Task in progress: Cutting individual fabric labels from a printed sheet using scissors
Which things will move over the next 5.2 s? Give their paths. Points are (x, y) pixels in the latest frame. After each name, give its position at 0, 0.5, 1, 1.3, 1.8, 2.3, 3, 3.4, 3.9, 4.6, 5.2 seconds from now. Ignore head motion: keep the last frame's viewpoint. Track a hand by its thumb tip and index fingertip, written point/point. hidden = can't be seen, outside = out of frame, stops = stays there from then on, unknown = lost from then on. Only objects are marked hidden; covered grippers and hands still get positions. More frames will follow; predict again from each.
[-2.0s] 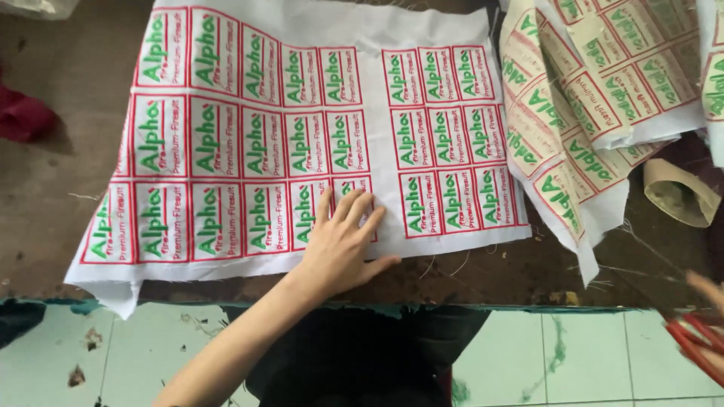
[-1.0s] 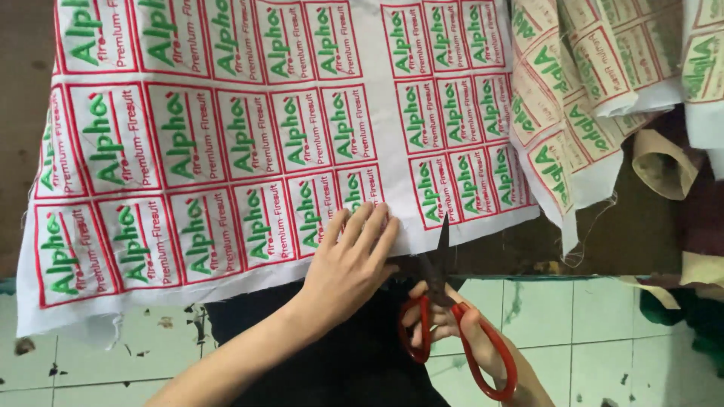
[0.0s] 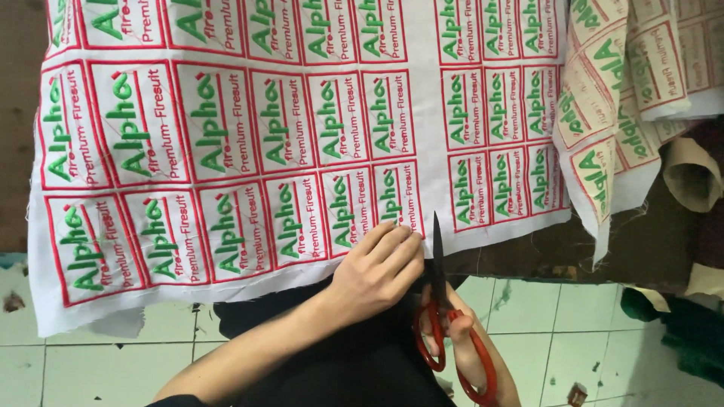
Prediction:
red-handled scissors: (441, 303) (440, 296) (435, 288) (436, 287) (436, 280) (429, 263) (436, 245) (434, 239) (441, 242) (433, 229) (433, 220)
small white nine-label fabric piece: (501, 107) (501, 106) (499, 104) (500, 101) (496, 99) (482, 104) (490, 100) (489, 96) (487, 104) (481, 101) (481, 101)
left hand: (419, 255)/(418, 255) (420, 256)/(420, 255) (415, 253)/(420, 251) (413, 249)/(419, 245) (416, 252)/(416, 249) (413, 245)/(413, 243) (418, 246)/(416, 247) (415, 246)/(414, 247) (410, 245)/(410, 244) stops
right hand: (463, 313)/(411, 303) (461, 307)/(408, 293) (453, 298)/(406, 289) (450, 294)/(405, 281) (451, 284)/(405, 266) (448, 261)/(402, 286) (453, 238)/(395, 219) (454, 231)/(389, 218) (474, 228)/(403, 238) (454, 220)/(396, 201) (460, 210)/(395, 206)

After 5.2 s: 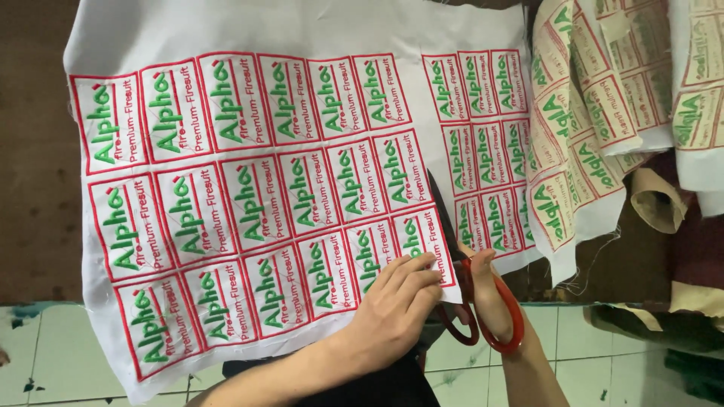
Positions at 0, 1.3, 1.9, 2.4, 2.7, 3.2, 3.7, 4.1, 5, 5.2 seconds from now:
red-handled scissors: (460, 262) (453, 233) (450, 216) (451, 204) (446, 199) (444, 193) (444, 192) (437, 179) (436, 168) (431, 158)
left hand: (433, 293)/(437, 292) (436, 295)/(435, 298) (434, 296)/(435, 298) (435, 299)/(436, 301) (437, 300)/(437, 301) (440, 300)/(438, 298) (370, 131)/(340, 66) (372, 146)/(346, 66) stops
right hand: (482, 253)/(424, 249) (467, 220)/(417, 215) (464, 202)/(417, 204) (468, 191)/(416, 195) (468, 188)/(411, 198) (458, 179)/(412, 191) (464, 164)/(417, 200) (460, 151)/(402, 182) (460, 144)/(421, 206) (458, 133)/(421, 199)

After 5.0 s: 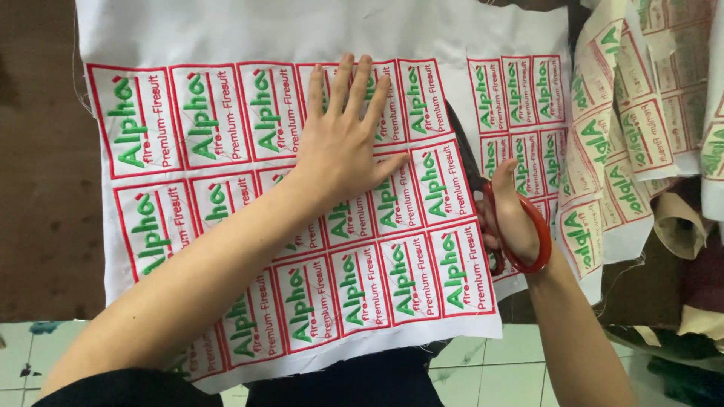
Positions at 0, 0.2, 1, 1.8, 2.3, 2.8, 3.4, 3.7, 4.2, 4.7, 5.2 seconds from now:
red-handled scissors: (478, 187) (474, 177) (474, 170) (469, 146) (467, 137) (462, 124) (460, 117) (456, 105) (457, 88) (458, 63) (455, 42)
right hand: (508, 165)/(457, 223) (508, 154)/(458, 217) (497, 143)/(453, 204) (491, 115)/(466, 187) (488, 104)/(459, 176) (490, 89)/(436, 143) (491, 74)/(432, 130) (482, 63)/(431, 116) (481, 36)/(429, 101) (483, 4)/(433, 81) outside/(433, 60)

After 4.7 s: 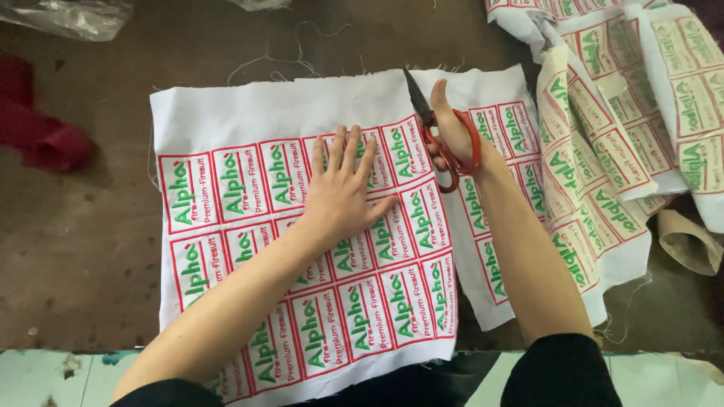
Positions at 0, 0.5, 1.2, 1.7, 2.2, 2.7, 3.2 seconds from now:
red-handled scissors: (430, 122) (425, 107) (594, 237) (549, 255) (666, 270) (645, 371) (608, 399)
large white sheet of Alpha labels: (319, 243) (317, 245) (317, 245) (365, 263) stops
small white nine-label fabric piece: (503, 198) (503, 198) (503, 198) (571, 242) (530, 226) (524, 233) (554, 268)
left hand: (401, 201)/(374, 143) (399, 201)/(373, 144) (412, 205)/(404, 158) (494, 255)/(479, 207) (491, 281)/(493, 233) (522, 307)/(486, 279) (539, 355)/(538, 327)
right hand: (438, 81)/(415, 137) (438, 61)/(413, 122) (569, 240)/(575, 231) (540, 270)/(550, 250) (648, 268)/(663, 254) (643, 378)/(610, 365) (635, 403)/(579, 405)

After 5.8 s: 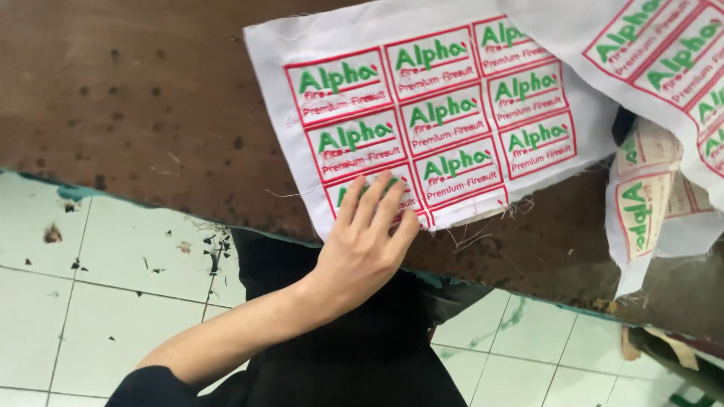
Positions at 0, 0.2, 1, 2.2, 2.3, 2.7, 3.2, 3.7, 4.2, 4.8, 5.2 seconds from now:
red-handled scissors: hidden (497, 359) (461, 294) (459, 289) (460, 289) (464, 279) (466, 272) (467, 268) (467, 264) (467, 255) (470, 246)
small white nine-label fabric piece: (443, 122) (442, 126) (450, 135) (453, 134) (454, 135) (455, 139) (458, 144) (461, 147) stops
left hand: (410, 217)/(407, 214) (406, 224)/(405, 225) (417, 235)/(415, 246) (421, 239)/(416, 250) (422, 239)/(416, 249) (424, 243)/(422, 250) (424, 239)/(421, 241) (428, 240)/(428, 242) (425, 242)/(428, 244) (418, 233)/(422, 229) (419, 238)/(420, 237)

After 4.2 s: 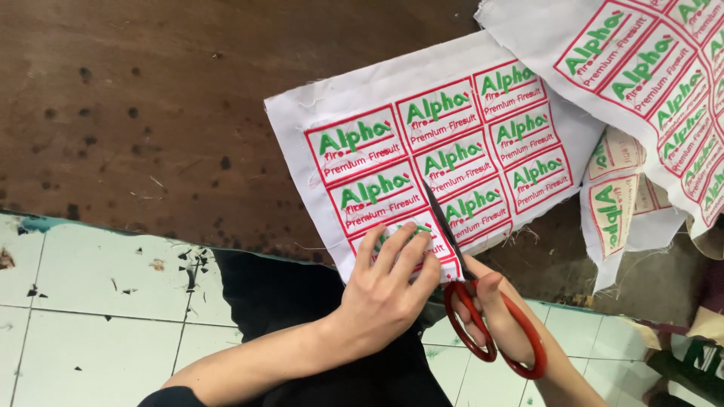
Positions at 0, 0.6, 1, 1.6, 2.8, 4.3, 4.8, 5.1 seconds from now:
red-handled scissors: (467, 276) (466, 266) (468, 258) (468, 250) (469, 238) (453, 209) (456, 208) (451, 197)
small white nine-label fabric piece: (454, 164) (455, 163) (457, 163) (461, 163) (469, 167) (461, 165) stops
left hand: (428, 259)/(430, 260) (419, 250)/(421, 245) (421, 255)/(421, 253) (436, 294)/(425, 232) (393, 257)/(402, 234) (387, 259)/(397, 238) (375, 238)/(390, 205) (385, 243)/(390, 210)
right hand: (490, 274)/(421, 253) (487, 264)/(419, 259) (485, 252)/(418, 246) (482, 241)/(419, 248) (484, 233)/(425, 247) (466, 200)/(407, 220) (468, 192)/(403, 218) (459, 177)/(409, 212)

